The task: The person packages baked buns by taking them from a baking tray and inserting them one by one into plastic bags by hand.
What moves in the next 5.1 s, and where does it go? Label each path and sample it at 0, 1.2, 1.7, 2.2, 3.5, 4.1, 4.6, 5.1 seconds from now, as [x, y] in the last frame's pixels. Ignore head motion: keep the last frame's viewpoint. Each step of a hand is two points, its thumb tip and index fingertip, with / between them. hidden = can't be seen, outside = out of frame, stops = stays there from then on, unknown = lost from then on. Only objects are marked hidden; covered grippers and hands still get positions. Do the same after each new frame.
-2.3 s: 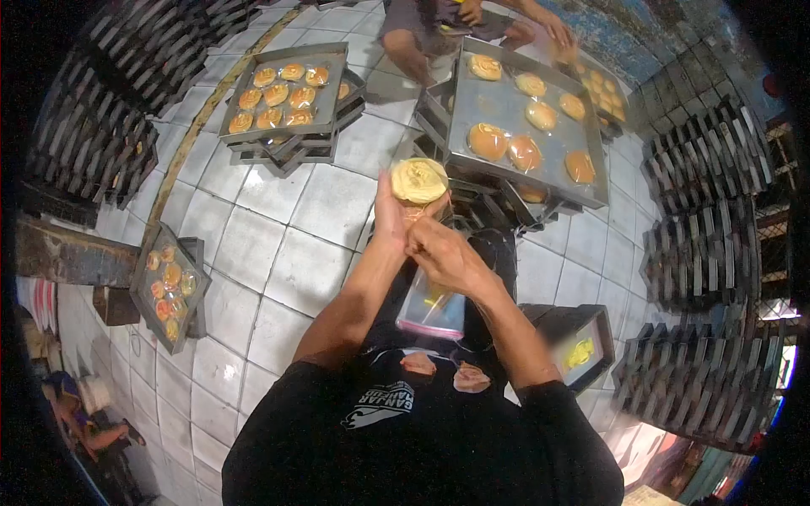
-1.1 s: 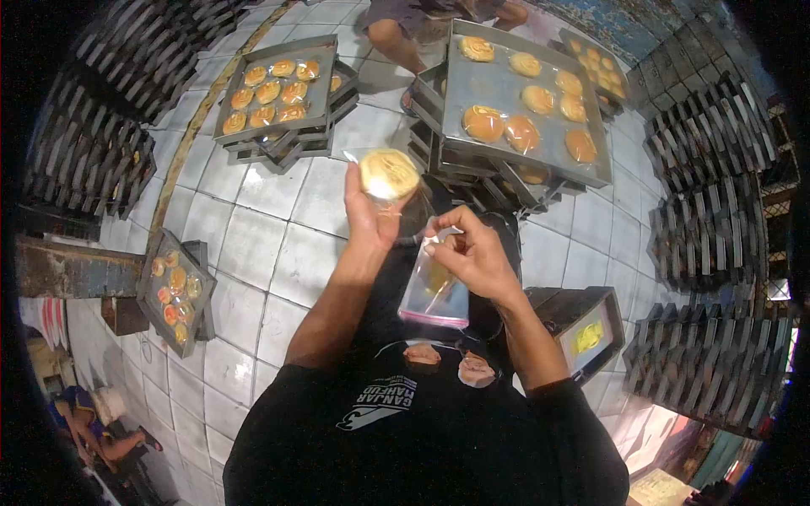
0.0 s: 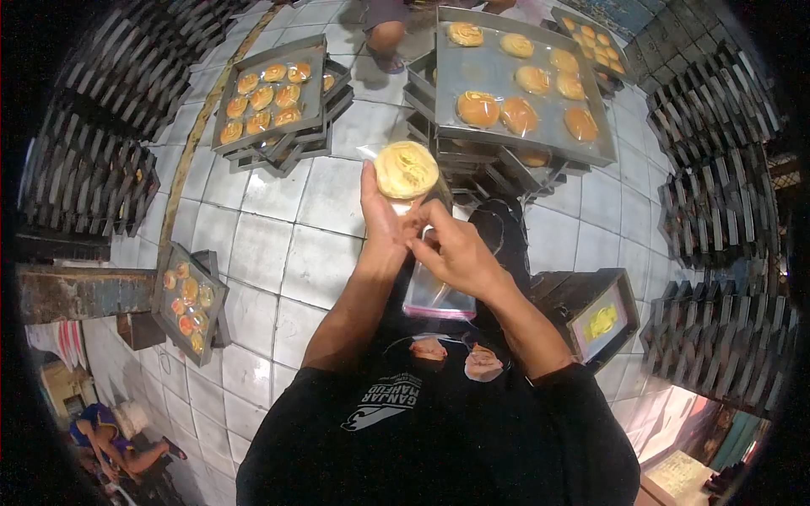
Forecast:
round golden bun: [406, 170] [425, 206] [417, 217] [446, 208] [248, 68] stops
round golden bun: hidden hidden hidden hidden [522, 144] [459, 196] [429, 178] [414, 162]
clear printed plastic bag: [406, 183] [423, 197] [419, 209] [444, 209] [248, 68] stops
clear printed plastic bag: hidden hidden hidden hidden [422, 186] [439, 162] [427, 174] [415, 172]
left hand: [367, 165]/[407, 151] [395, 174]/[416, 173] [374, 202]/[382, 217] [391, 205]/[400, 208] [415, 201]/[420, 209] [419, 144]/[425, 147] [412, 187]/[432, 176] [381, 161]/[420, 149]
right hand: [414, 241]/[420, 222] [454, 185]/[453, 184] [461, 205]/[463, 223] [475, 232]/[461, 227] [519, 138]/[541, 139] [468, 222]/[475, 191] [433, 227]/[427, 195] [428, 225]/[425, 205]

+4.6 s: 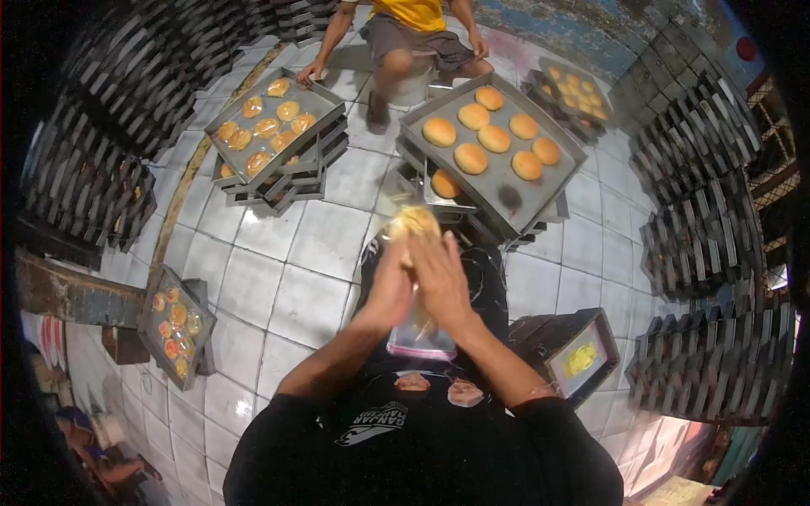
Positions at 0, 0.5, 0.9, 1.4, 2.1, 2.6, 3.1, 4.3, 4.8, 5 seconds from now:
round golden bun: [414, 228] [405, 212] [380, 224] [420, 266] [411, 240] [500, 202] [508, 198] stops
round golden bun: [471, 158] [471, 158] [471, 158] [471, 158] [471, 158] [471, 158] [471, 158] [431, 254] [405, 231] [404, 223]
clear printed plastic bag: [413, 224] [406, 221] [382, 233] [419, 258] [414, 242] [501, 206] [508, 198] stops
clear printed plastic bag: hidden hidden hidden hidden hidden hidden [429, 314] [418, 217] [404, 222] [406, 222]
left hand: [398, 236]/[417, 226] [372, 211]/[407, 201] [346, 215]/[387, 207] [395, 225]/[408, 230] [372, 248]/[374, 262] [422, 224]/[425, 211] [423, 297]/[427, 288] [402, 198]/[412, 201] [392, 237]/[410, 226] [390, 215]/[409, 203]
right hand: [417, 272]/[411, 243] [412, 270]/[409, 252] [413, 309]/[419, 296] [432, 239]/[438, 241] [447, 249]/[449, 269] [510, 239]/[514, 233] [474, 300]/[475, 292] [441, 267]/[444, 240] [410, 271]/[400, 244] [415, 250]/[405, 221]

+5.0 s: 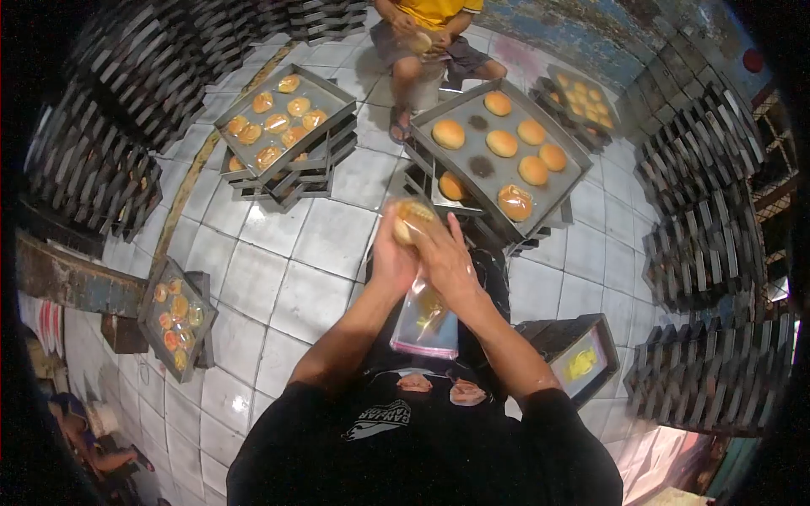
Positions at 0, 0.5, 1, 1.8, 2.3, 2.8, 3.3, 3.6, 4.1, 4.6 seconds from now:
round golden bun: [413, 221] [399, 214] [386, 223] [426, 262] [420, 272] [481, 164] stops
round golden bun: [448, 133] [448, 133] [448, 133] [448, 133] [448, 133] [448, 133] [448, 133] [448, 133] [442, 131] [441, 241]
clear printed plastic bag: [413, 221] [401, 223] [389, 232] [431, 252] [421, 275] [481, 164] stops
clear printed plastic bag: hidden hidden hidden hidden hidden hidden [451, 290] [416, 235] [408, 223] [419, 212]
left hand: [400, 212]/[419, 201] [360, 202]/[396, 198] [358, 206]/[393, 200] [386, 214]/[393, 227] [385, 266]/[388, 275] [435, 274]/[433, 241] [430, 290]/[431, 284] [407, 247]/[415, 252] [393, 230]/[405, 231] [405, 198]/[421, 202]
right hand: [424, 247]/[415, 218] [406, 371]/[417, 361] [420, 318]/[432, 308] [458, 217]/[458, 239] [443, 287]/[444, 299] [502, 196]/[521, 175] [494, 276]/[493, 266] [465, 139]/[470, 145] [438, 135]/[448, 128] [452, 261]/[451, 239]

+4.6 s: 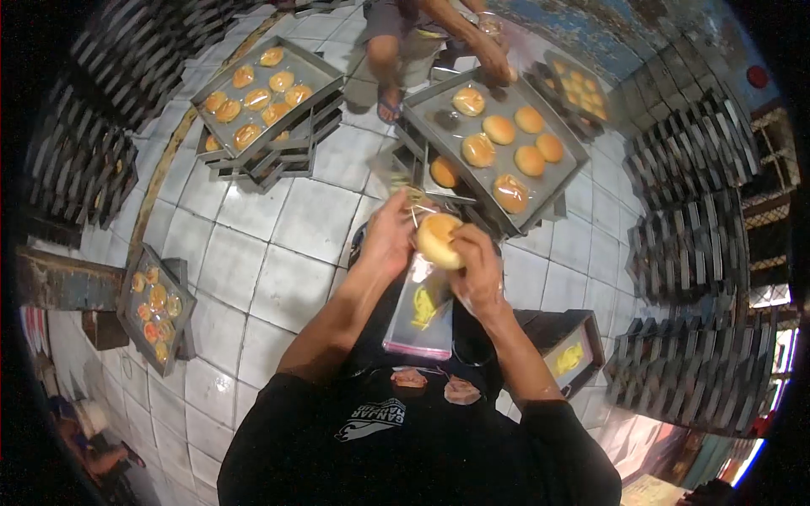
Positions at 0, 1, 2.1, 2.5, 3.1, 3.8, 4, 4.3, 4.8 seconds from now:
round golden bun: [440, 240] [411, 217] [391, 216] [403, 263] [416, 246] [487, 167] [475, 175] [471, 190] [489, 183]
clear printed plastic bag: [415, 206] [412, 221] [393, 229] [403, 264] [416, 240] [482, 169] [472, 179] [467, 193] [482, 187]
left hand: [401, 191]/[418, 195] [406, 213]/[419, 204] [360, 203]/[392, 194] [377, 237]/[414, 237] [373, 209]/[380, 222] [404, 218]/[405, 202] [397, 227]/[395, 210] [417, 209]/[415, 187] [434, 196]/[443, 185]
right hand: [451, 262]/[454, 242] [423, 246]/[419, 224] [392, 289]/[398, 283] [419, 287]/[426, 266] [461, 211]/[461, 230] [485, 183]/[494, 167] [475, 195]/[475, 175] [473, 209]/[471, 184] [494, 203]/[483, 183]

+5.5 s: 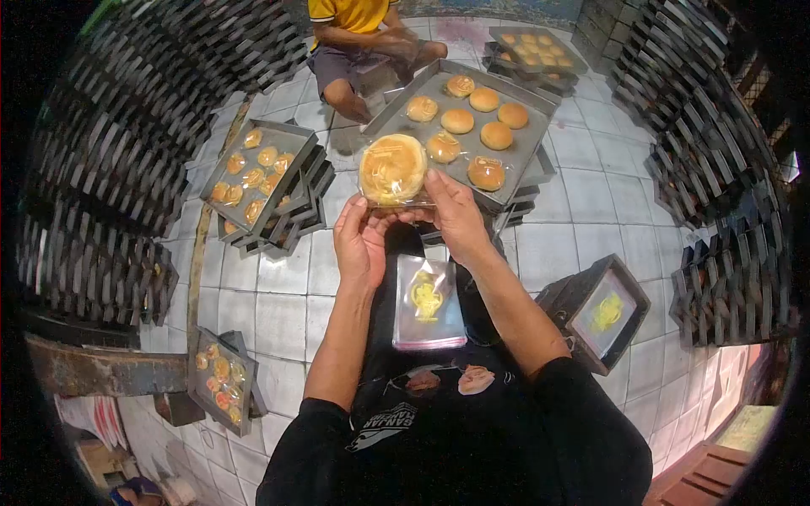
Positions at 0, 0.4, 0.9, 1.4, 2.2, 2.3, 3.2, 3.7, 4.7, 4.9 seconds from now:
round golden bun: [392, 170] [390, 204] [374, 213] [406, 205] [421, 206] [423, 207] [416, 214] [409, 256] [406, 269] [407, 272]
clear printed plastic bag: [394, 176] [390, 207] [385, 222] [409, 218] [424, 222] [426, 220] [418, 226] [407, 245] [407, 271] [409, 273]
left hand: [360, 200]/[368, 192] [339, 194]/[372, 179] [345, 210]/[369, 198] [320, 206]/[368, 196] [315, 205]/[374, 192] [317, 206]/[375, 193] [324, 216]/[370, 207] [361, 226]/[369, 233] [360, 272]/[366, 285] [361, 271]/[369, 282]
right hand: [432, 171]/[404, 173] [423, 193]/[407, 193] [435, 227]/[440, 208] [414, 229]/[408, 191] [422, 230]/[416, 203] [424, 230]/[417, 204] [405, 236]/[410, 211] [405, 227]/[412, 237] [423, 279]/[428, 292] [421, 274]/[416, 277]

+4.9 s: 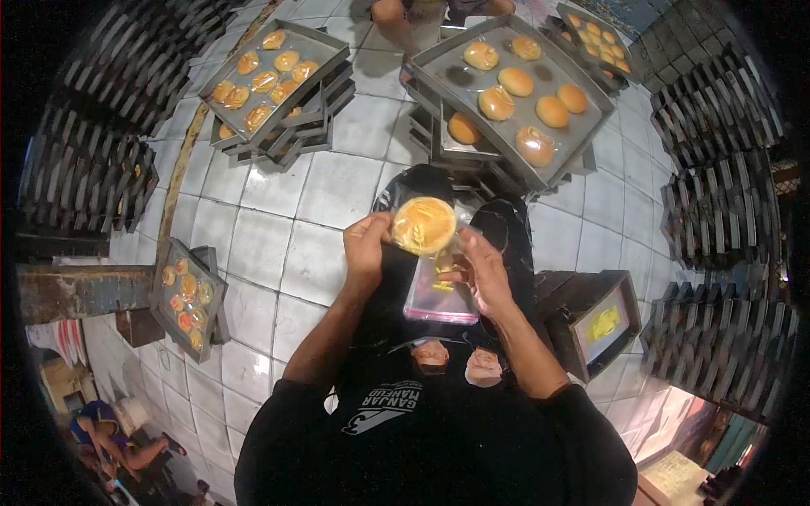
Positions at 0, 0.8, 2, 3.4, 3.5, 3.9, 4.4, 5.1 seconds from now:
round golden bun: [424, 225] [451, 68] stops
round golden bun: [552, 111] [552, 111] [487, 190] [412, 172] [384, 169] [436, 215] [434, 185] [551, 130]
clear printed plastic bag: [425, 226] [451, 68] stops
clear printed plastic bag: hidden [469, 276] [453, 144] [413, 182] [387, 180] [437, 205] [432, 183] [551, 130]
left hand: [385, 218]/[392, 233] [457, 287]/[462, 279] [442, 139]/[461, 145] [373, 156]/[411, 145] [350, 163]/[387, 151] [408, 178]/[438, 176] [377, 179]/[385, 190] [454, 225]/[454, 196]
right hand: [460, 242]/[451, 242] [506, 289]/[506, 275] [491, 213]/[502, 186] [417, 261]/[425, 252] [457, 329]/[472, 315] [456, 194]/[458, 186] [478, 171]/[477, 197] [549, 195]/[567, 177]

